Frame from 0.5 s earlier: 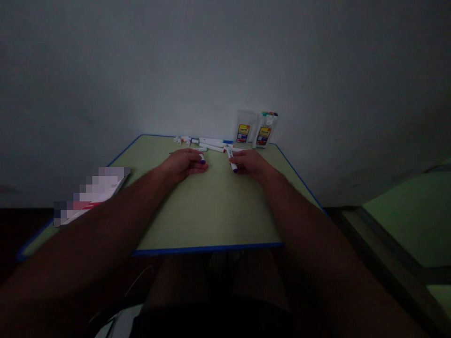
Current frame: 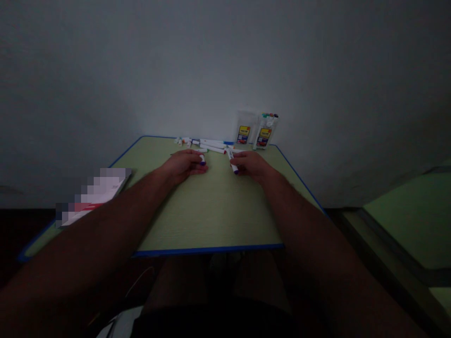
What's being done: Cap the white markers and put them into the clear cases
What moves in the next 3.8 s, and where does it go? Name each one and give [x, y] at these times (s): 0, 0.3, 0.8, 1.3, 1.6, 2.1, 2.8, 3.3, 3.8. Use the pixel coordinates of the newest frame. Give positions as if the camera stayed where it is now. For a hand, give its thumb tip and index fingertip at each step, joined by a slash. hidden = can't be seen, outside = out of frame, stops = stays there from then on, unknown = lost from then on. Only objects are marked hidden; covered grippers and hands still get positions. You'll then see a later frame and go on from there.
white marker with purple end: [233, 162] [232, 161] [234, 160] [226, 160] [224, 161] stops

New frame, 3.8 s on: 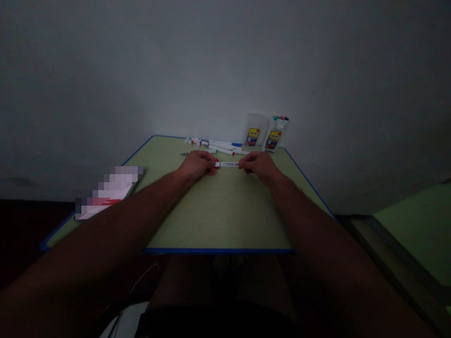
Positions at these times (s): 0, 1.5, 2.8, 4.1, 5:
white marker with purple end: [230, 164] [233, 158] [229, 165] [250, 165] [265, 147]
white cap with purple tip: [217, 164] [214, 158] [217, 157] [250, 145] [278, 131]
left hand: [217, 164]/[217, 163] [217, 161]/[218, 158] [221, 163]/[223, 155] [225, 178]/[226, 166] [225, 177]/[225, 166]
right hand: [237, 165]/[241, 165] [239, 161]/[241, 158] [233, 169]/[231, 166] [245, 160]/[247, 140] [280, 125]/[282, 121]

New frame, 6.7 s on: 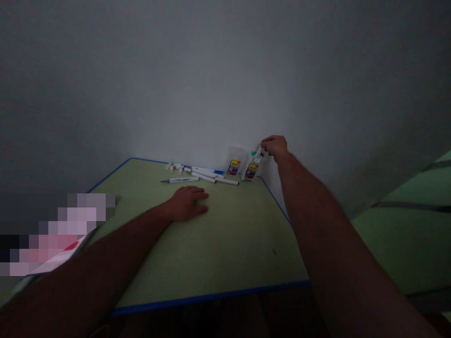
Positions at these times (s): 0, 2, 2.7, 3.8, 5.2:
white marker with dark blue end: [227, 181] [227, 181] [227, 181] [222, 181] [231, 191]
right hand: [262, 146]/[262, 143] [258, 154]/[260, 152] [238, 180]/[235, 181] [227, 188]/[225, 178] [228, 188]/[224, 187]

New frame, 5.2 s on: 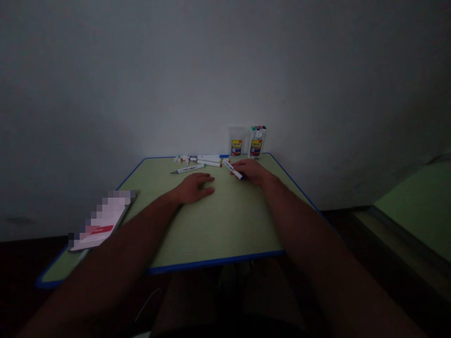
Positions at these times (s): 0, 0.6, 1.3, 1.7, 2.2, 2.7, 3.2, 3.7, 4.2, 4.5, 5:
white marker with dark blue end: [233, 170] [235, 170] [233, 170] [233, 170] [233, 170] [233, 170] [227, 174] stops
white cap with dark blue tip: hidden hidden hidden hidden hidden [201, 173] [196, 181] [196, 180] stops
left hand: [214, 189]/[214, 179] [197, 172]/[197, 171] [198, 164]/[196, 160] [193, 163]/[189, 160] [187, 162]/[185, 160] [203, 176]/[202, 173] [199, 179]/[198, 176] [199, 179]/[199, 175] [195, 177]/[196, 174] stops
right hand: [233, 169]/[229, 169] [233, 169]/[229, 172] [233, 168]/[231, 173] [234, 170]/[230, 173] [234, 169]/[231, 172] [232, 169]/[228, 169] [228, 175]/[224, 172] stops

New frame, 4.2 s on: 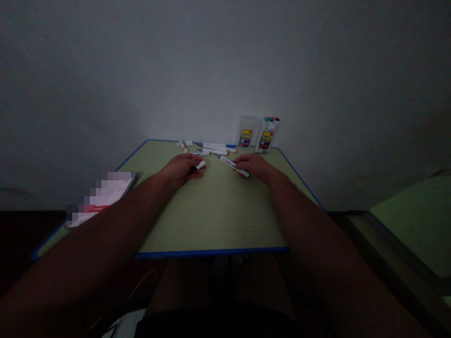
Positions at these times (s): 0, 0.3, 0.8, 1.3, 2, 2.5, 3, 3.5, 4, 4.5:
white marker with dark blue end: [234, 166] [234, 166] [234, 166] [239, 164] [240, 164] [239, 164] [239, 165] [235, 165] [228, 167] [224, 168]

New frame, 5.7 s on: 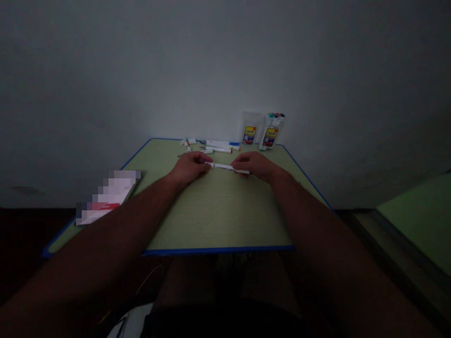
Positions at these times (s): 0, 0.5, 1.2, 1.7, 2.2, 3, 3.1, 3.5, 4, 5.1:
white marker with dark blue end: [229, 168] [228, 167] [230, 165] [227, 161] [227, 158] [225, 160] [225, 160] [226, 162] [230, 170] [231, 158]
left hand: [212, 167]/[211, 164] [209, 166]/[209, 162] [219, 163]/[216, 158] [214, 163]/[213, 162] [211, 163]/[210, 160] [212, 164]/[210, 163] [212, 164]/[210, 162] [213, 161]/[212, 158] [217, 160]/[216, 152] [218, 174]/[219, 169]
right hand: [231, 167]/[233, 168] [230, 157]/[230, 164] [238, 171]/[233, 166] [235, 159]/[238, 157] [237, 156]/[241, 153] [234, 159]/[239, 155] [233, 158]/[239, 156] [233, 163]/[237, 161] [227, 171]/[227, 166] [237, 150]/[240, 149]

